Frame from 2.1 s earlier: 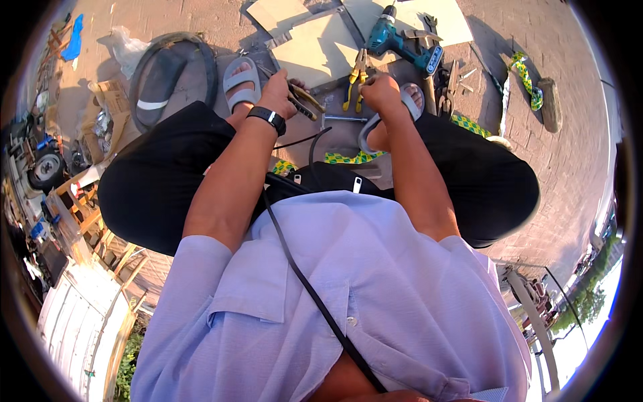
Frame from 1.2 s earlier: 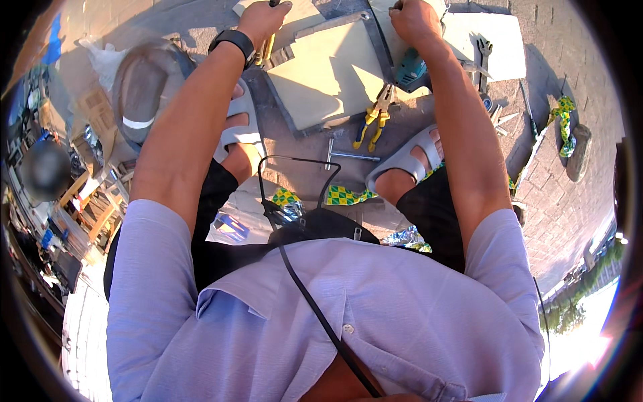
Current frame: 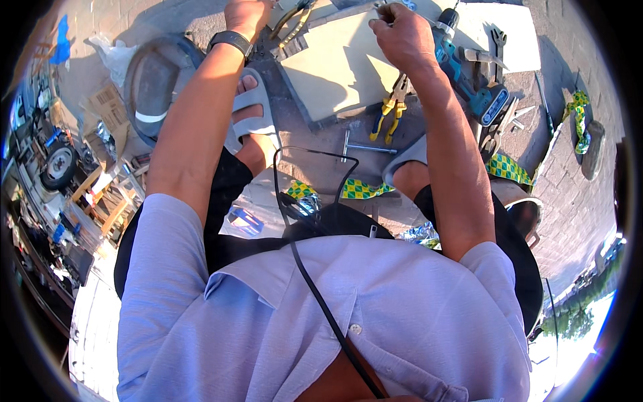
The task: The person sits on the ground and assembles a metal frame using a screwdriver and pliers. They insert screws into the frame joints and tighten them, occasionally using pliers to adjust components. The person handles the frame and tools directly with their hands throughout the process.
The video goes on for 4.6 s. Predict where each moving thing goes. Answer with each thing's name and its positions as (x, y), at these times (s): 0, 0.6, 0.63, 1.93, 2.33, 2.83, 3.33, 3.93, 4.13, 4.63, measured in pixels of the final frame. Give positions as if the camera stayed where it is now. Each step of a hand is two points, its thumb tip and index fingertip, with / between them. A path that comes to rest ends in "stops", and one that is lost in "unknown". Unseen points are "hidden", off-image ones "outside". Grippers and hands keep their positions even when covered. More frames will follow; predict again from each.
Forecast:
metal-framed beige panel: (337, 65) (337, 65) (337, 65) (332, 62) (338, 63) (360, 67) (366, 113) (375, 141) (374, 140) (377, 147)
small silver screw: hidden hidden hidden (372, 118) (376, 119) (383, 119) (434, 115) (401, 136) (398, 134) (401, 151)
small silver washer: (379, 9) (339, 98) (342, 99) hidden hidden hidden hidden hidden hidden hidden
left hand: outside (337, 93)/(335, 86) (340, 96)/(338, 90) (339, 99)/(326, 103) (369, 145)/(361, 126) (339, 49)/(325, 16) (370, 102)/(339, 82) (390, 149)/(364, 131) (388, 145)/(363, 130) (385, 153)/(363, 139)
right hand: (371, 22)/(379, 12) (338, 104)/(340, 100) (340, 107)/(342, 102) (373, 129)/(372, 119) (347, 135)/(352, 115) (390, 128)/(393, 116) (434, 123)/(439, 112) (404, 149)/(404, 131) stops

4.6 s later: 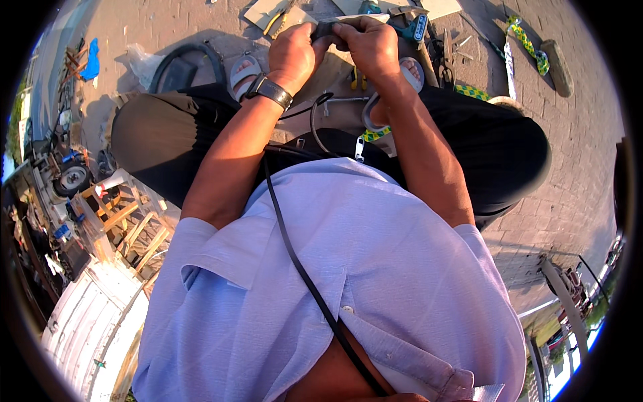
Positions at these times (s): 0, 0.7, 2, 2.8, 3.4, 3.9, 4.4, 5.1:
metal-framed beige panel: (335, 60) (343, 56) (349, 46) (341, 46) (339, 52) (336, 38) (343, 32) (366, 55)
small silver screw: (337, 32) (344, 42) (348, 63) hidden hidden hidden hidden hidden
left hand: (330, 41)/(314, 38) (339, 51)/(325, 46) (339, 69)/(335, 53) (335, 76)/(332, 53) (332, 74)/(332, 55) (326, 51)/(315, 44) (346, 59)/(344, 39) (354, 20)/outside
right hand: (335, 27)/(338, 28) (347, 48)/(353, 28) (353, 64)/(349, 42) (350, 66)/(347, 46) (347, 70)/(348, 49) (346, 52)/(348, 38) (343, 45)/(351, 37) (380, 24)/(387, 19)

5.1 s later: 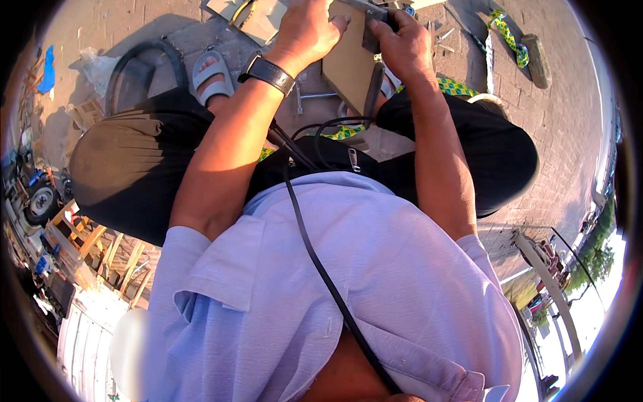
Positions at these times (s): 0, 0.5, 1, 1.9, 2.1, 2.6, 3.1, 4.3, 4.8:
metal-framed beige panel: (354, 55) (307, 41) (253, 31) (289, 59) (292, 61) (299, 67) (304, 69) stops
left hand: (343, 15)/outside outside outside (295, 19)/(290, 11) (306, 26)/(300, 18) (321, 34)/(313, 28) (321, 36)/(315, 22) (320, 32)/(314, 22) (324, 36)/(319, 28)
right hand: (373, 22)/(379, 15) outside outside (317, 21)/(314, 11) (326, 24)/(321, 19) (337, 32)/(339, 29) (336, 35)/(333, 26) (337, 34)/(333, 25) (340, 39)/(339, 32)

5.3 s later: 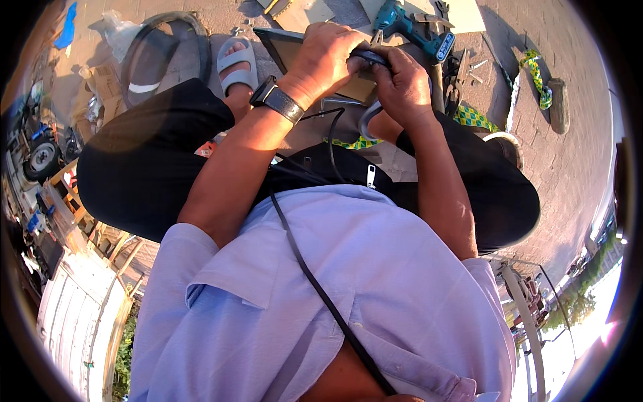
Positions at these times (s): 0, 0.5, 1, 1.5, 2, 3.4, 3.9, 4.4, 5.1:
metal-framed beige panel: (327, 65) (350, 44) (331, 31) (327, 21) (322, 24) (326, 25) (321, 28) (308, 29) (263, 51)
small metal nut: hidden (239, 31) (239, 31) (252, 25) (251, 22) hidden hidden hidden hidden
left hand: (364, 60)/(365, 46) (347, 26)/(345, 5) (245, 41)/(239, 39) (255, 28)/(253, 28) (255, 28)/(252, 29) (320, 38)/(320, 35) (314, 43)/(317, 38) (301, 51)/(300, 42) (256, 60)/(243, 53)
right hand: (379, 65)/(376, 54) (389, 57)/(390, 48) (387, 48)/(388, 37) (388, 45)/(385, 31) (371, 46)/(372, 33) (325, 55)/(336, 43) (320, 55)/(333, 42) (303, 56)/(316, 46) (282, 74)/(270, 53)

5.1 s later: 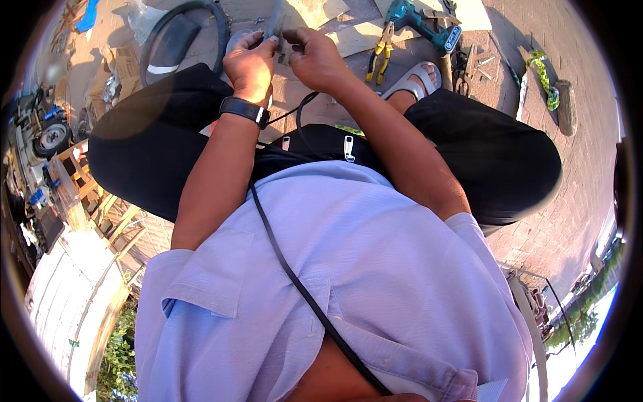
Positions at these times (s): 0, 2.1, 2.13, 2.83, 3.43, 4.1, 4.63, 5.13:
metal-framed beige panel: (281, 30) (294, 21) (293, 21) (282, 24) (272, 23) (283, 16) (284, 20) (278, 20)
long screwdriver with green-black handle: (507, 63) (507, 63) (507, 63) (507, 63) (507, 63) (507, 76) (542, 21) (321, 64)
left hand: (274, 38)/(262, 32) (259, 65)/(251, 59) (259, 66)/(251, 59) (242, 63)/(232, 56) (229, 59)/(220, 54) (235, 62)/(227, 55) (259, 43)/(251, 35) (258, 41)/(250, 31)
right hand: (298, 52)/(287, 33) (368, 12)/(369, 1) (366, 15)/(366, 5) (501, 91)/(503, 82) (498, 86)/(501, 80) (501, 82)/(499, 84) (567, 72)/(552, 45) (353, 84)/(352, 74)

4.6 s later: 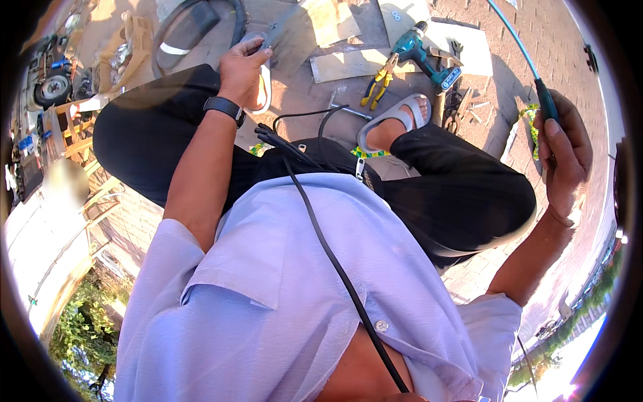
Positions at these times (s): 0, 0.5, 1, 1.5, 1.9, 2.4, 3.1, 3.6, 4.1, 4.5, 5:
metal-framed beige panel: (296, 32) (291, 31) (284, 35) (279, 39) (276, 38) (279, 36) (283, 36) (283, 33) (298, 28) (301, 23) (302, 21)
long screwdriver with green-black handle: (532, 68) (319, 80) (312, 79) (311, 77) (310, 77) (310, 82) (317, 83) (316, 83) (325, 85) (329, 87) (335, 85)
right hand: (547, 116)/(539, 91) (345, 104)/(347, 95) (338, 102)/(340, 93) (336, 100)/(338, 86) (333, 100)/(335, 84) (332, 96)/(327, 96) (341, 99)/(342, 102) (349, 96)/(340, 107) (357, 99)/(352, 108) (358, 105)/(358, 105) (372, 103)/(365, 107)

